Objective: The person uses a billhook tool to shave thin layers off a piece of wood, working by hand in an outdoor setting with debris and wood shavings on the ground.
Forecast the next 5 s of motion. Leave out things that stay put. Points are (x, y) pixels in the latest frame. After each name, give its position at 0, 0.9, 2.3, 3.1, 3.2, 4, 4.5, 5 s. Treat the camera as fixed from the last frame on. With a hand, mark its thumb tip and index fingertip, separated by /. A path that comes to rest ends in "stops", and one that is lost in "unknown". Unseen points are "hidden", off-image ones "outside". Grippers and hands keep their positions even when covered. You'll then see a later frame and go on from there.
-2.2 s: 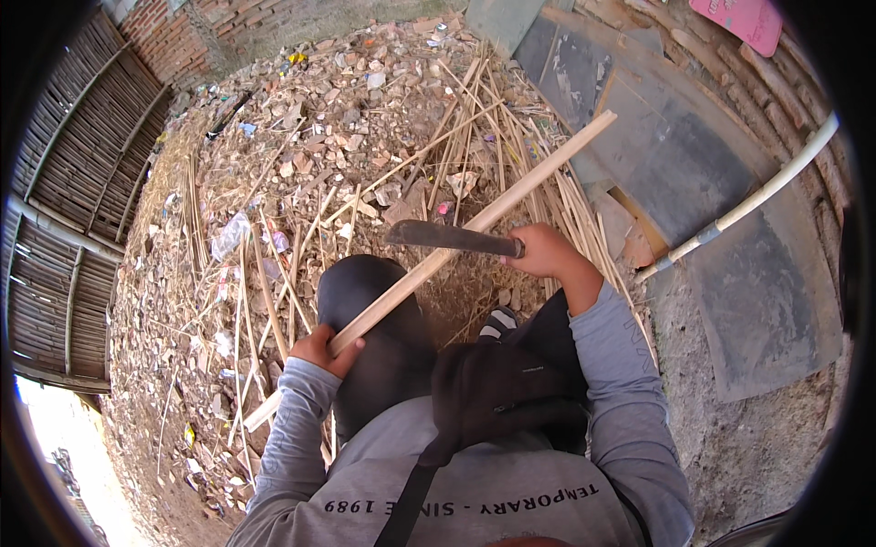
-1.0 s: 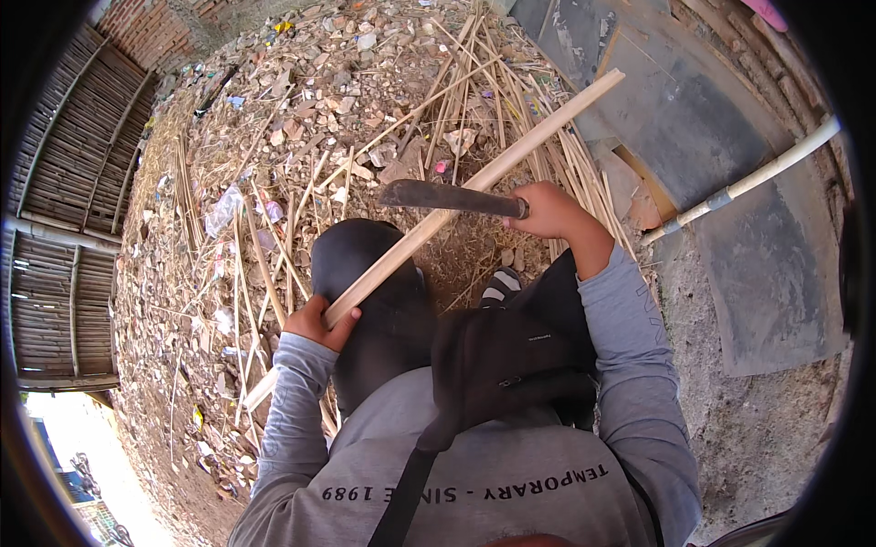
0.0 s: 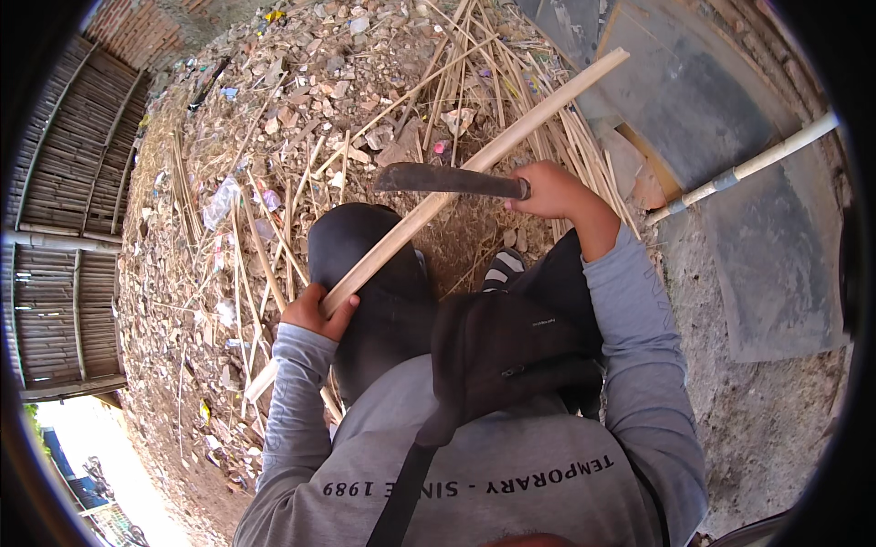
dark metal billhook: (456, 181) (447, 175) (451, 180) (469, 156) (460, 167) (464, 160) stops
right hand: (510, 207)/(516, 193) (510, 196)/(519, 181) (516, 205)/(516, 189) (522, 196)/(528, 184) stops

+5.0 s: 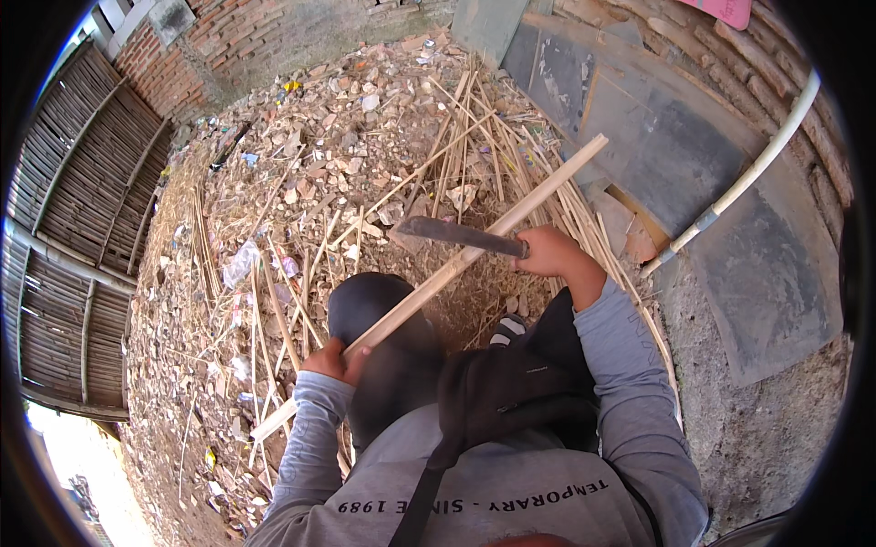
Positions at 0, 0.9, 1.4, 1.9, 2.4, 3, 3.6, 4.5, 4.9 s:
dark metal billhook: (467, 235) (467, 235) (466, 237) (467, 236) (467, 236) (471, 220) (478, 215) (482, 210) (486, 211)

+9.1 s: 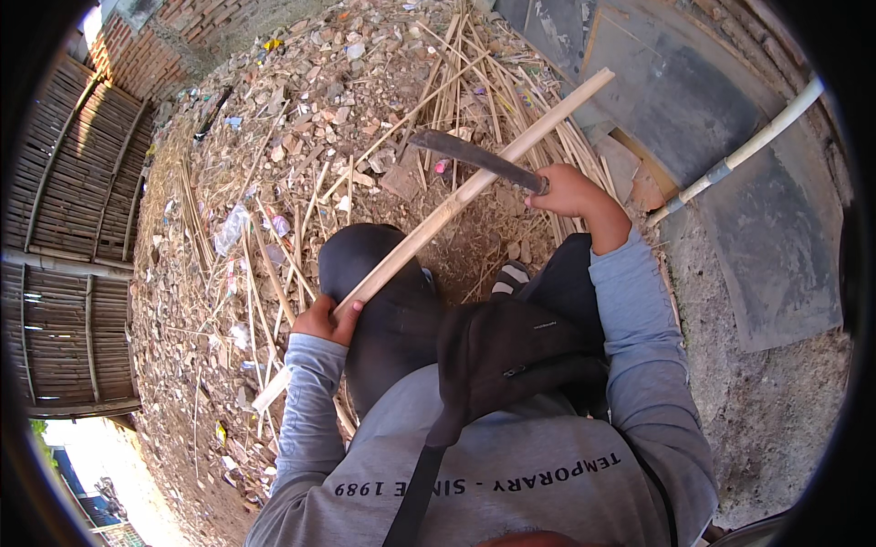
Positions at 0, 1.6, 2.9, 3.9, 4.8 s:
dark metal billhook: (482, 159) (465, 177) (494, 119) (468, 162) (476, 148)
right hand: (530, 204)/(541, 192) (520, 215)/(529, 204) (546, 166)/(554, 157) (521, 197)/(531, 186) (528, 190)/(538, 183)

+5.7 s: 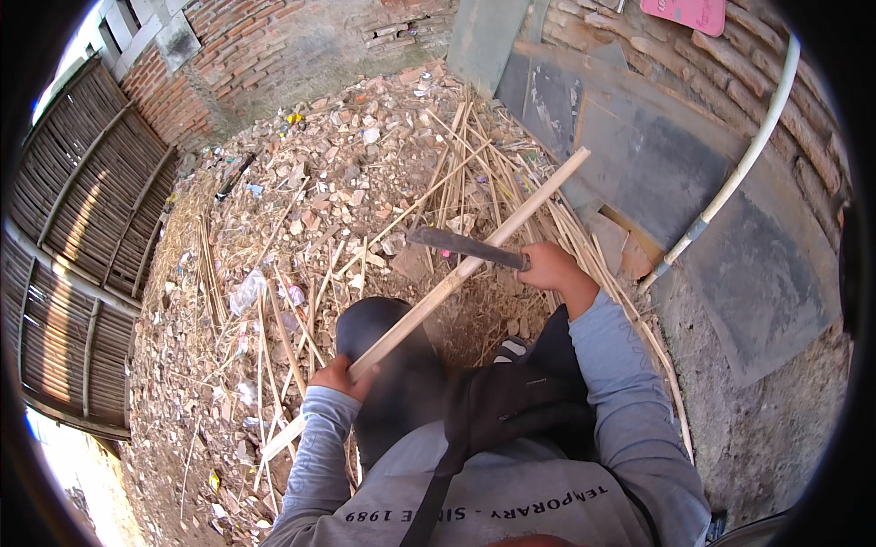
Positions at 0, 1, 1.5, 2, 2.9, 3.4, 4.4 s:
dark metal billhook: (472, 248) (472, 247) (472, 246) (480, 230) (478, 238) (476, 242) (474, 248)

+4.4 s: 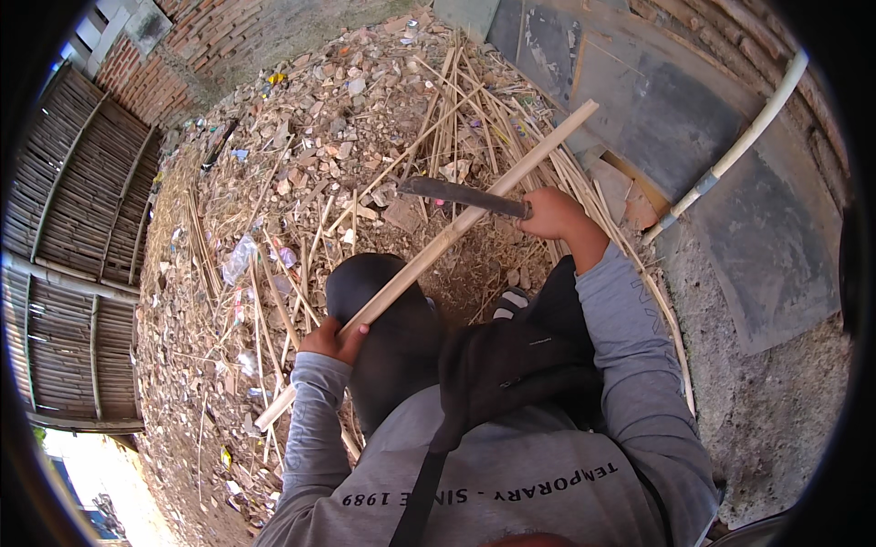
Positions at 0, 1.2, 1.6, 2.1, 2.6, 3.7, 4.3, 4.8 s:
long pale wooden strip: (426, 258) (425, 258) (426, 257) (426, 255) (416, 267) (432, 241) (428, 252) (429, 251)
dark metal billhook: (468, 196) (474, 184) (475, 184) (475, 183) (457, 202) (484, 157) (487, 175) (482, 179)

